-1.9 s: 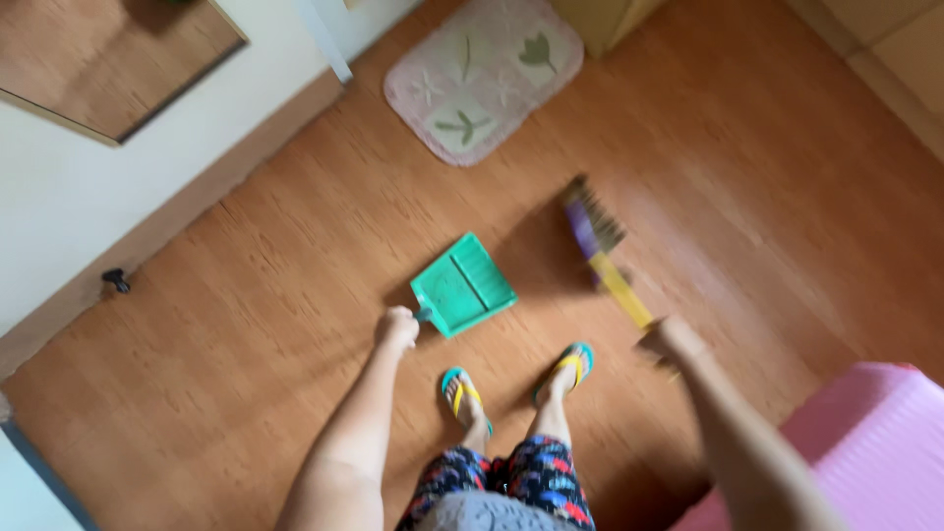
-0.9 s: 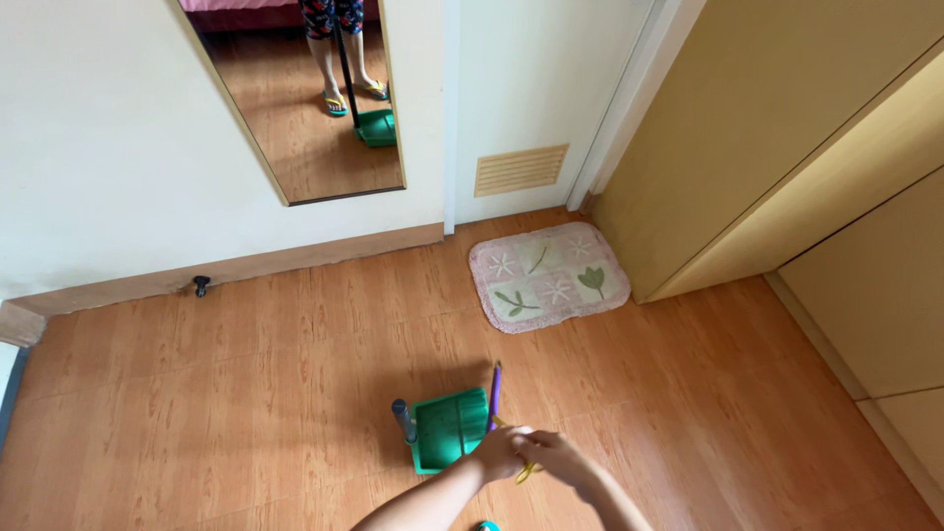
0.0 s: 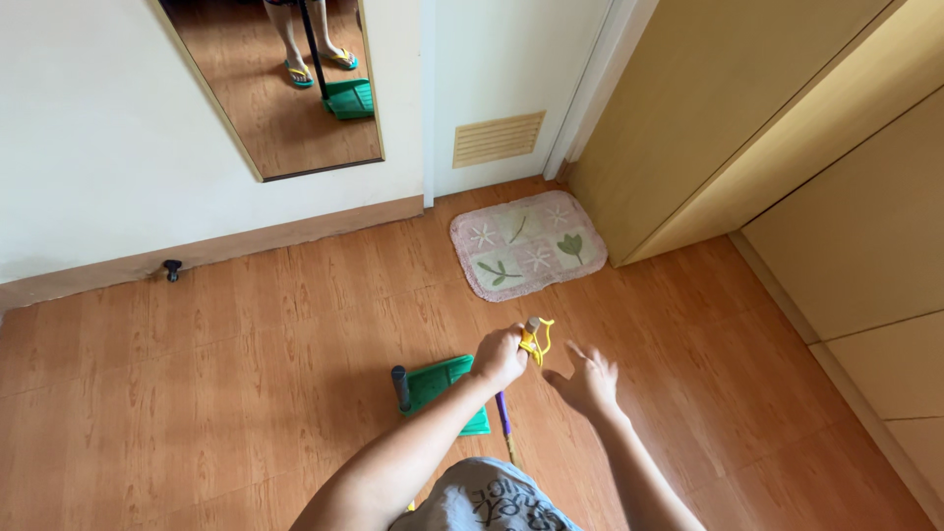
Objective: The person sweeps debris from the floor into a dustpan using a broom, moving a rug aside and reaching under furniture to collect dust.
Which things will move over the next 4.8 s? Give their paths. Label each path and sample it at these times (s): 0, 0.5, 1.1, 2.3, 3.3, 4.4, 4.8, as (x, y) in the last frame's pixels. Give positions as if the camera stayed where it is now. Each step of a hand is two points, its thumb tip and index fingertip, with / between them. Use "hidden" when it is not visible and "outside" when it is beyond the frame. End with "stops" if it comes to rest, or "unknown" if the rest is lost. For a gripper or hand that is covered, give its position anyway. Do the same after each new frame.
broom with yellow handle and purple head: (503, 401) (544, 386) (624, 357) (632, 321) (544, 175) (451, 234) (387, 221)
green long-handled dustpan: (440, 389) (440, 389) (479, 385) (405, 337) (317, 238) (287, 226) (303, 225)
left hand: (525, 344)/(524, 339) (555, 366)/(553, 355) (455, 378)/(439, 359) (361, 345)/(355, 350) (268, 259)/(268, 267) (217, 221)/(215, 227) (227, 214)/(229, 224)
right hand: (548, 372)/(569, 339) (549, 343)/(534, 355) (654, 367)/(656, 373) (616, 380)/(619, 374) (559, 209)/(571, 209) (466, 260)/(479, 260) (472, 273)/(482, 269)

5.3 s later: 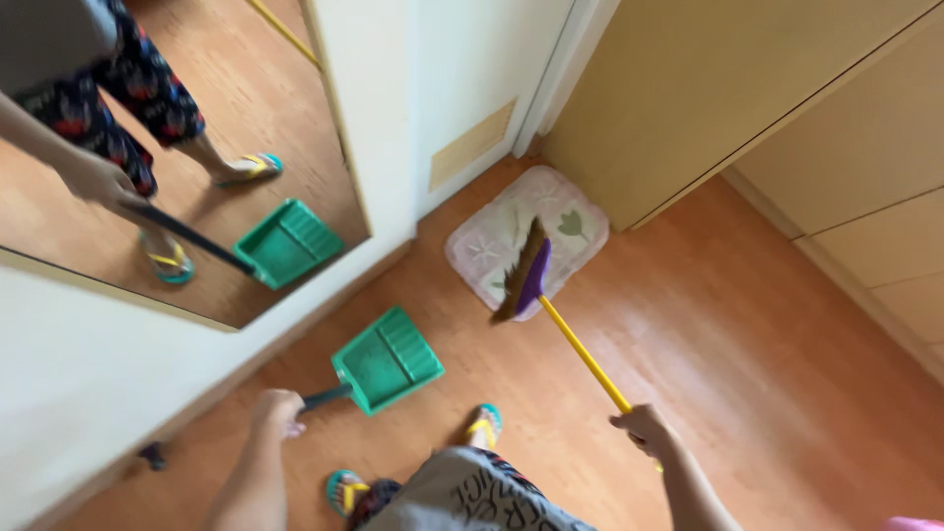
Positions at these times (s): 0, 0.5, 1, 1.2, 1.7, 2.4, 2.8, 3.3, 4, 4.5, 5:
broom with yellow handle and purple head: (552, 310) (577, 251) (604, 206) (615, 171) (640, 112) (620, 96) (549, 164) (536, 172) (449, 268) (488, 270) (498, 232)
green long-handled dustpan: (385, 361) (451, 308) (456, 266) (453, 242) (469, 217) (473, 208) (481, 198) (461, 232) (389, 307) (397, 298) (390, 287)
left hand: (298, 400)/(299, 407) (376, 354)/(375, 358) (393, 293)/(392, 302) (397, 273)/(397, 280) (421, 250)/(424, 257) (430, 236)/(435, 247) (443, 226)/(449, 238) (416, 259)/(423, 266) (350, 332)/(354, 340) (353, 333)/(358, 339) (336, 319)/(343, 331)
right hand: (606, 417)/(623, 428) (618, 351)/(634, 360) (637, 296)/(647, 304) (657, 245)/(666, 246) (665, 146)/(671, 143) (697, 118)/(697, 114) (622, 167)/(621, 162) (609, 165)/(607, 158) (552, 268)/(550, 256) (547, 287)/(551, 279) (583, 259)/(588, 250)

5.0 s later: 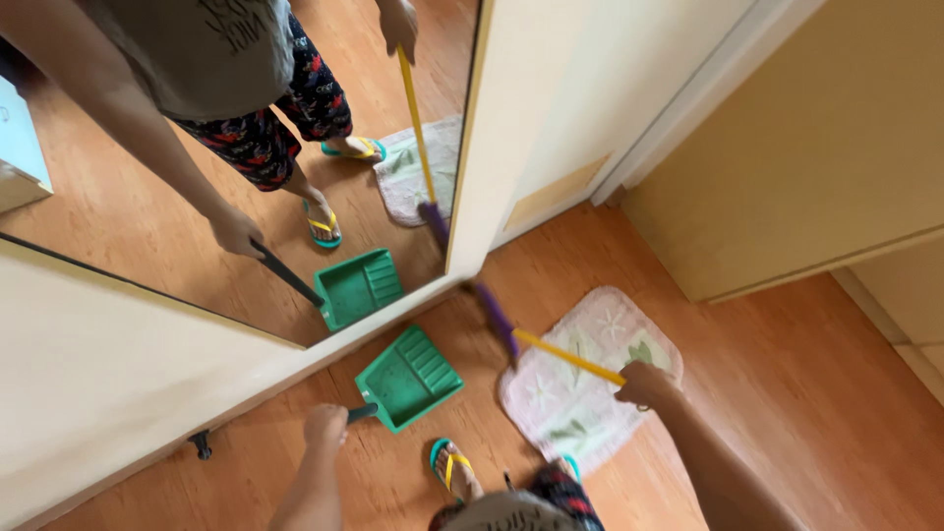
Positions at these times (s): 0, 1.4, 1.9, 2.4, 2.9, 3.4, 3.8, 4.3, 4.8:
broom with yellow handle and purple head: (529, 339) (602, 249) (563, 225) (546, 230) (515, 259) (416, 305) (353, 373) (236, 380) outside
green long-handled dustpan: (406, 379) (475, 302) (458, 307) (405, 327) (376, 352) (300, 450) (229, 530) outside outside
left hand: (343, 407)/(348, 422) (398, 351)/(402, 356) (384, 354)/(390, 359) (353, 375)/(359, 379) (315, 413)/(327, 418) outside outside outside outside
right hand: (617, 397)/(623, 385) (653, 299)/(661, 302) (628, 274)/(630, 274) (611, 280)/(615, 280) (576, 303)/(580, 300) (471, 328)/(482, 322) (392, 398)/(402, 393) (334, 350)/(318, 332) (221, 481)/(221, 468)

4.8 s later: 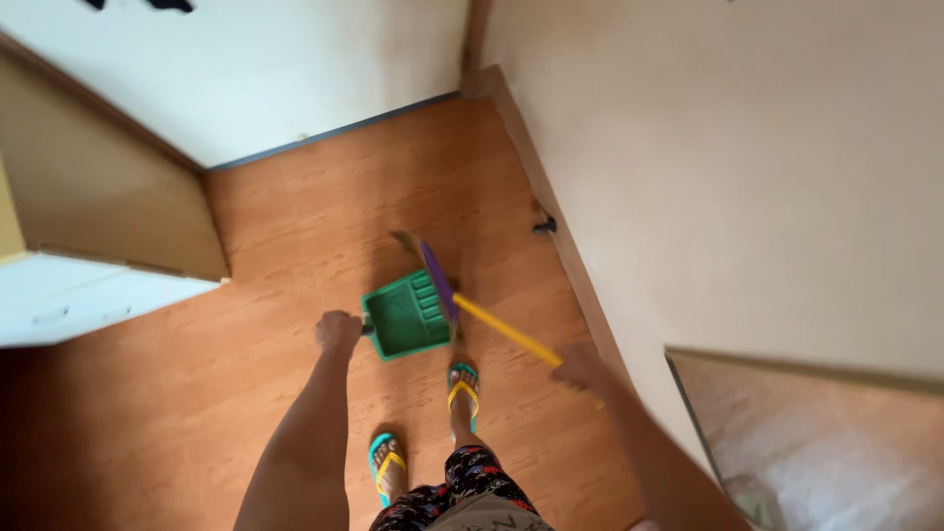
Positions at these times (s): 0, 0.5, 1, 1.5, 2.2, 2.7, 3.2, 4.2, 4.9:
broom with yellow handle and purple head: (468, 305) (470, 162) (336, 195) (356, 170) (114, 186) (138, 229) (175, 227) (288, 240) (369, 150)
green long-handled dustpan: (407, 316) (360, 308) (290, 275) (220, 290) (157, 298) (142, 300) (133, 337) (184, 255) (192, 193)
left hand: (352, 321)/(351, 320) (293, 330)/(296, 332) (236, 300)/(245, 303) (154, 321)/(163, 331) (112, 341)/(123, 346) (106, 348)/(115, 352) (69, 388)/(79, 392) (118, 271)/(105, 277) (137, 196)/(124, 197)
right hand: (554, 372)/(559, 363) (520, 213)/(528, 208) (445, 181)/(439, 173) (390, 175)/(391, 165) (189, 137)/(187, 139) (206, 150)/(195, 152) (233, 195)/(237, 192) (372, 257)/(374, 247) (432, 195)/(442, 186)

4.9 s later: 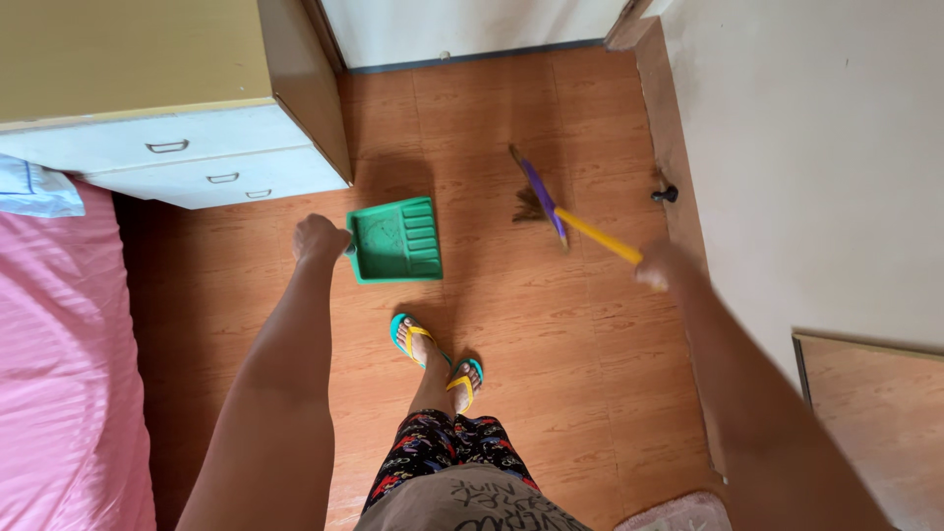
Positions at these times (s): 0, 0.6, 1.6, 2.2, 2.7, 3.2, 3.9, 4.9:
broom with yellow handle and purple head: (568, 218) (506, 303) (527, 301) (622, 300) (440, 327) (560, 292) (413, 373) (373, 356)
green long-handled dustpan: (392, 242) (429, 297) (450, 287) (415, 303) (365, 326) (315, 387) (336, 404) (275, 459)
left hand: (346, 240)/(332, 239) (385, 302)/(371, 302) (392, 305)/(390, 304) (321, 311)/(323, 307) (289, 337)/(294, 338) (258, 441)/(260, 447) (284, 477)/(288, 477) outside
right hand: (637, 281)/(643, 270) (543, 372)/(548, 367) (583, 367)/(586, 363) (655, 380)/(661, 375) (522, 412)/(524, 393) (592, 339)/(602, 342) (505, 354)/(497, 344) (486, 346)/(473, 324)

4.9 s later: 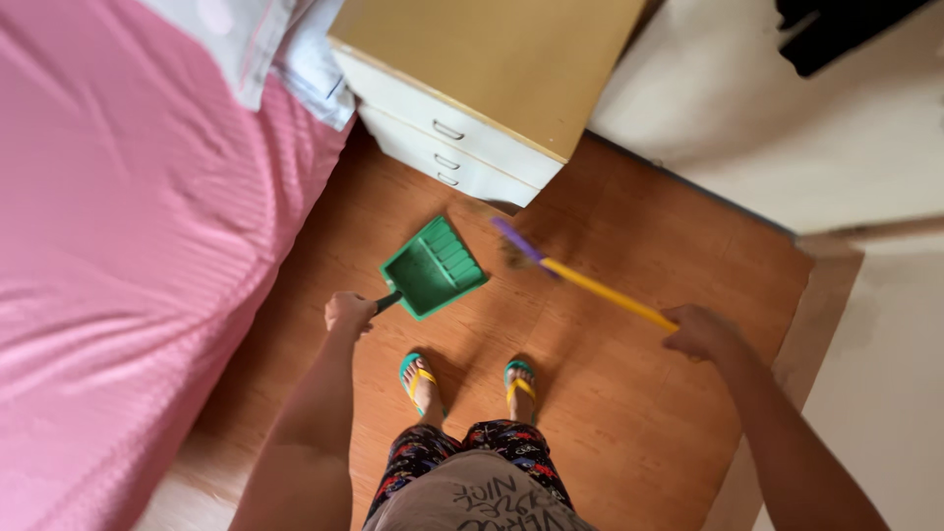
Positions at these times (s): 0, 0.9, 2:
broom with yellow handle and purple head: (559, 268) (451, 242) (467, 210)
green long-handled dustpan: (432, 268) (391, 354) (417, 256)
left hand: (370, 306)/(372, 306) (340, 416)/(344, 421) (389, 307)/(388, 310)
right hand: (660, 347)/(657, 321) (539, 275)/(539, 261) (515, 132)/(518, 134)

